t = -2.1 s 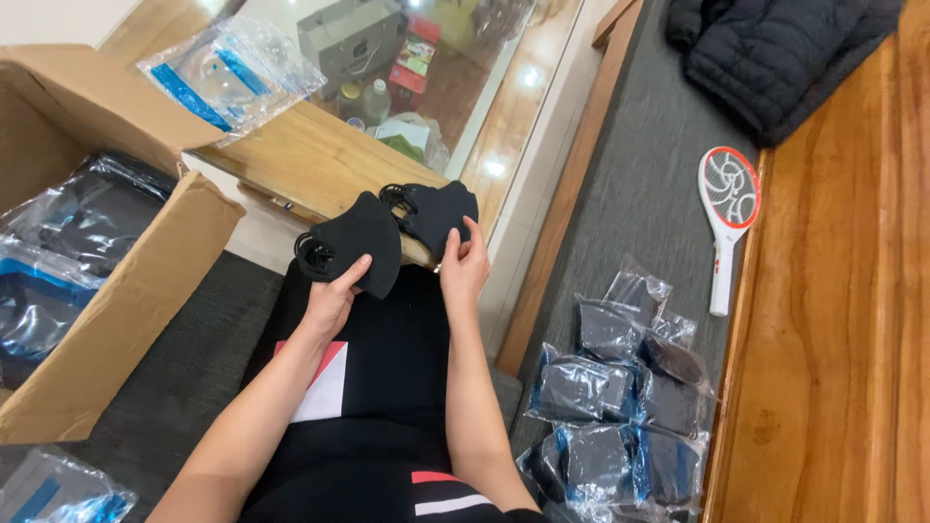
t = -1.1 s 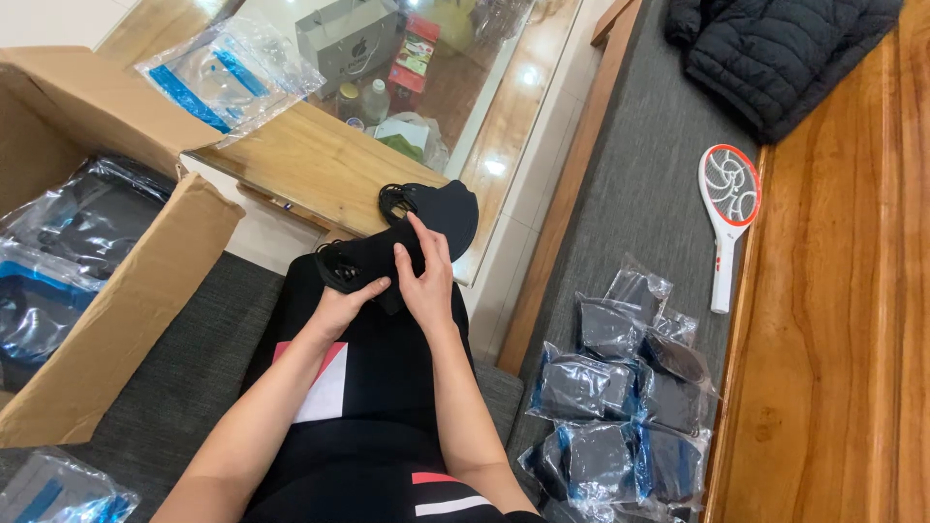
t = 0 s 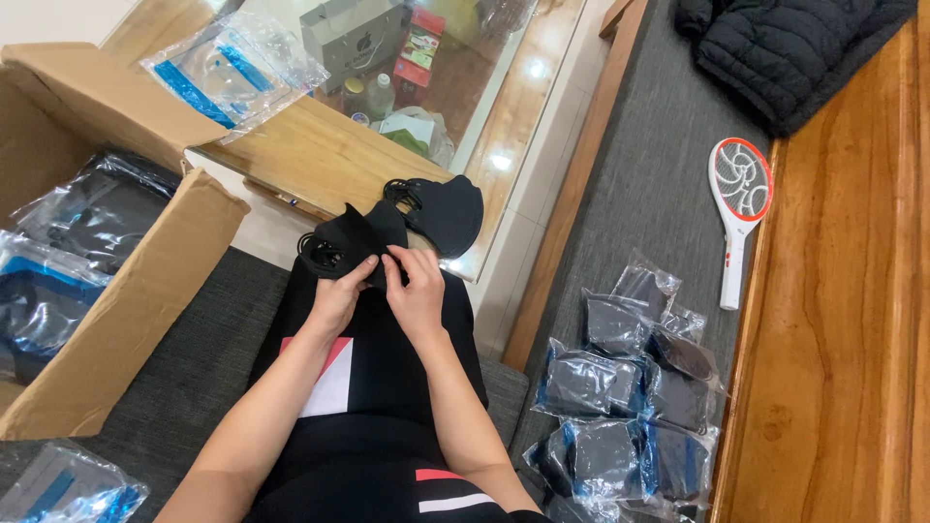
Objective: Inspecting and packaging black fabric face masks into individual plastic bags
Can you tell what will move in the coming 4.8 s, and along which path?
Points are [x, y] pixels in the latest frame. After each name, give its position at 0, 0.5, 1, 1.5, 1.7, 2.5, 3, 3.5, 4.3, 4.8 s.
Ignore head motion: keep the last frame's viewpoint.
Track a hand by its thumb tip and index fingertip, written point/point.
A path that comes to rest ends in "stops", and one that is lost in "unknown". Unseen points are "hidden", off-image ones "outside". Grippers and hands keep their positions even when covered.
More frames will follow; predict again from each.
stack of black fabric masks: [343, 247] [340, 245] [347, 249] [350, 244] [351, 244] [362, 250] [369, 258] [366, 266] [339, 249] [346, 249]
black fabric mask: [378, 232] [376, 228] [408, 208] [444, 211] stops
black fabric mask: hidden hidden hidden hidden hidden hidden hidden hidden [377, 232] [399, 219]
left hand: [376, 259]/[366, 241] [376, 258]/[362, 237] [374, 257]/[359, 233] [371, 254]/[359, 235] [372, 254]/[361, 237] [391, 265]/[374, 237] [395, 273]/[382, 247] [396, 276]/[387, 252] [377, 264]/[365, 242] [374, 258]/[363, 238]
right hand: [386, 254]/[387, 248] [391, 256]/[390, 249] [435, 241]/[442, 236] [461, 243]/[467, 241] [463, 242]/[472, 240] [407, 247]/[418, 233] [405, 255]/[421, 221] [411, 246]/[412, 241] [387, 259]/[386, 253] [430, 240]/[434, 233]

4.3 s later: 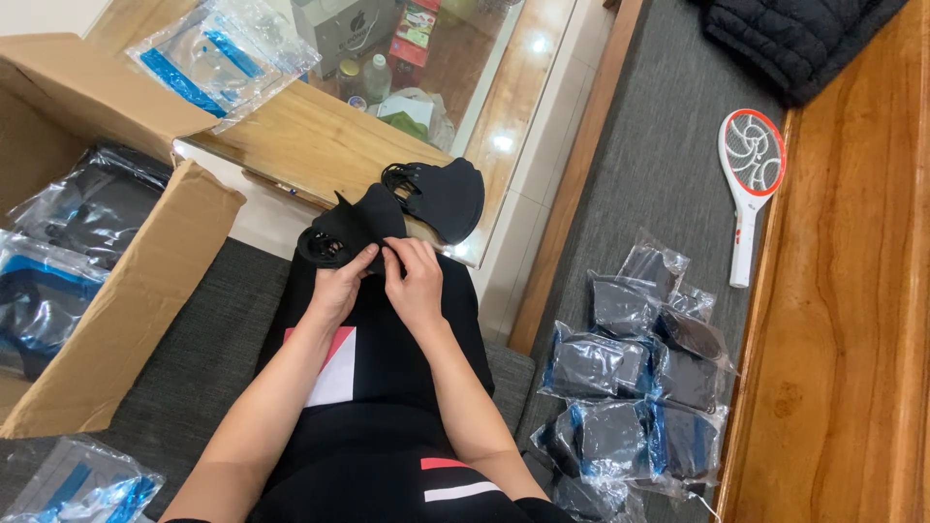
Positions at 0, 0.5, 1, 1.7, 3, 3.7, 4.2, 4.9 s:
stack of black fabric masks: [337, 237] [344, 237] [349, 230] [365, 238] [368, 242] [341, 237] [341, 225] [345, 226]
black fabric mask: [375, 218] [396, 204] [444, 193] [444, 195] [448, 177] [448, 177] hidden hidden
black fabric mask: hidden hidden hidden hidden hidden [389, 205] [451, 174] [448, 176]
left hand: [377, 250]/[363, 228] [373, 245]/[361, 225] [372, 244]/[358, 224] [385, 249]/[371, 225] [402, 268]/[394, 251] [394, 257]/[380, 243] [370, 244]/[352, 233] [375, 246]/[355, 229]
right hand: [385, 246]/[383, 240] [429, 225]/[432, 218] [458, 222]/[469, 215] [457, 222]/[471, 209] [418, 215]/[416, 208] [398, 243]/[395, 232] [455, 220]/[458, 220] [451, 207]/[466, 190]

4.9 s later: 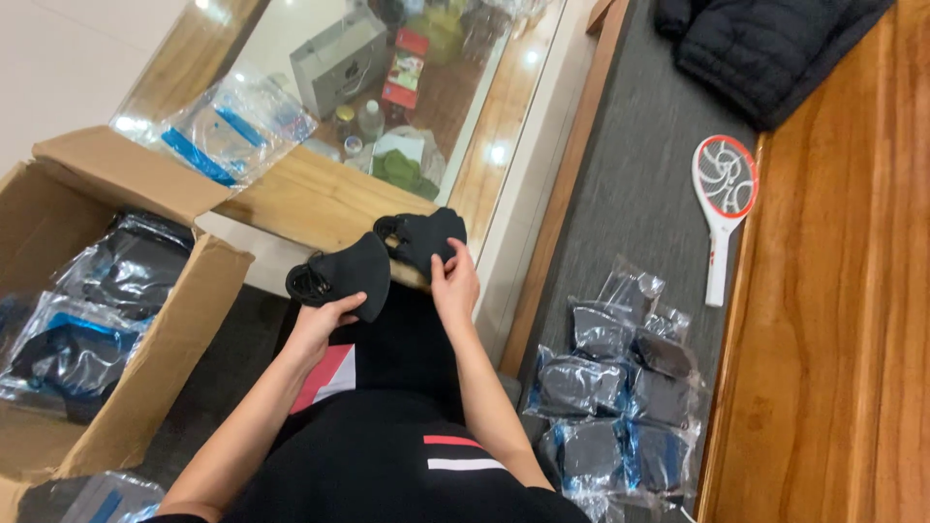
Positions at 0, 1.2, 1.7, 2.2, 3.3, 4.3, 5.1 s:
stack of black fabric masks: [343, 278] [371, 284] [366, 293] [338, 277] [324, 266] [338, 271] [377, 290]
black fabric mask: hidden hidden hidden [377, 267] [426, 242] stops
left hand: [369, 295]/[351, 278] [392, 304]/[380, 289] [389, 312]/[380, 295] [377, 291]/[364, 278] [352, 278]/[332, 269] [364, 287]/[347, 273] [397, 305]/[384, 290]
right hand: [436, 257]/[449, 242] [399, 281]/[411, 245] [403, 268]/[404, 259] [388, 284]/[388, 277] [440, 263]/[443, 260] [435, 264]/[450, 249] [408, 278]/[418, 250]

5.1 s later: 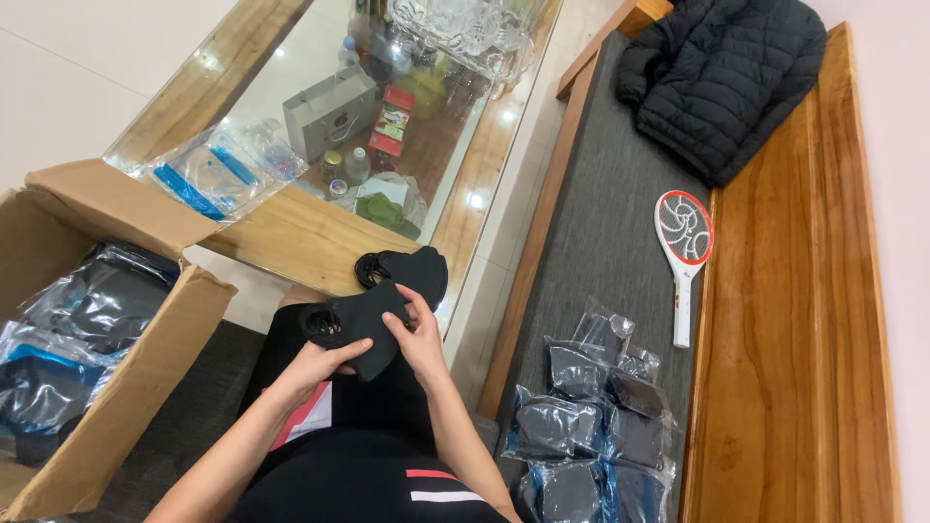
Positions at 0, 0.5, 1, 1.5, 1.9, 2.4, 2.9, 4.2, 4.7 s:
stack of black fabric masks: [357, 325] [349, 334] [323, 317] [316, 315] [318, 321] [299, 303] [310, 307] [350, 330] [327, 318]
black fabric mask: hidden hidden [353, 311] [359, 298] [360, 297] [410, 275] stops
left hand: [377, 341]/[365, 326] [368, 350]/[359, 337] [363, 326]/[351, 317] [363, 328]/[350, 317] [361, 332]/[349, 318] [327, 318]/[308, 306] [339, 322]/[319, 311] [372, 347]/[364, 339] [362, 328]/[352, 320]
right hand: [389, 314]/[400, 287] [382, 316]/[384, 308] [372, 315]/[371, 313] [374, 321]/[373, 311] [380, 315]/[376, 307] [426, 297]/[430, 295] [417, 299]/[428, 286] [387, 310]/[388, 302] [378, 317]/[379, 313]

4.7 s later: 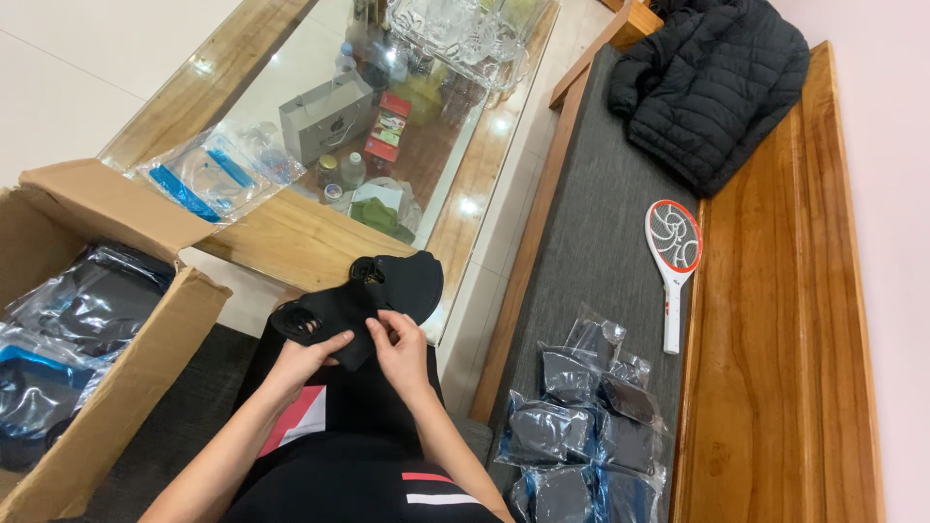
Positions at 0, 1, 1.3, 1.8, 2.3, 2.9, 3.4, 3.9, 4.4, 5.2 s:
stack of black fabric masks: [320, 321] [297, 307] [293, 304] [304, 308] [320, 311] [342, 327] [345, 336] [341, 341] [308, 320] [303, 314]
black fabric mask: [355, 312] [393, 282] [401, 283] [409, 284] [409, 284] [413, 281] [413, 281] [413, 281] [413, 281] hidden
black fabric mask: hidden hidden hidden hidden hidden hidden hidden hidden [353, 302] [386, 287]
left hand: [356, 331]/[345, 323] [326, 321]/[309, 310] [322, 319]/[299, 311] [333, 325]/[313, 315] [345, 328]/[327, 317] [367, 345]/[355, 329] [366, 355]/[358, 344] [361, 359]/[356, 347] [348, 330]/[338, 320] [329, 336]/[310, 324]
right hand: [372, 321]/[373, 316] [407, 308]/[411, 304] [414, 309]/[418, 307] [420, 308]/[426, 307] [412, 312]/[422, 296] [375, 323]/[385, 297] [387, 316]/[386, 297] [381, 318]/[379, 314] [363, 335]/[362, 325] [403, 309]/[408, 304]

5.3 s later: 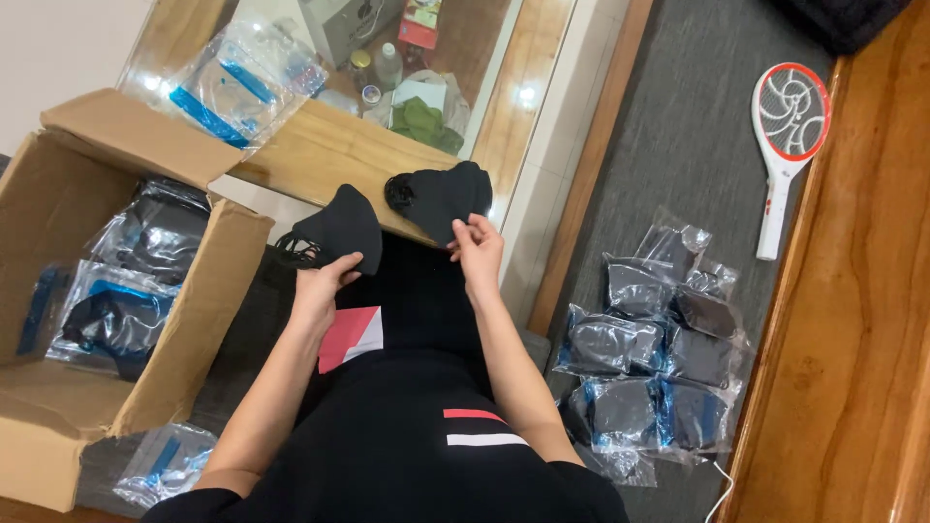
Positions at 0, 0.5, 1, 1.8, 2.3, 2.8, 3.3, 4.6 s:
stack of black fabric masks: [336, 234] [344, 238] [362, 242] [383, 256] [377, 260] [347, 243] [334, 236] [392, 251]
black fabric mask: hidden hidden hidden hidden hidden [382, 226] [421, 195] [449, 199]
left hand: [365, 253]/[341, 245] [377, 259]/[350, 249] [388, 263]/[370, 246] [411, 276]/[399, 263] [409, 274]/[396, 263] [396, 256]/[382, 247] [362, 245]/[337, 241] [415, 266]/[404, 254]
right hand: [457, 222]/[463, 217] [468, 220]/[486, 213] [460, 225]/[473, 207] [426, 238]/[430, 205] [418, 237]/[423, 236] [396, 258]/[391, 247] [444, 227]/[448, 220] [428, 237]/[434, 204]

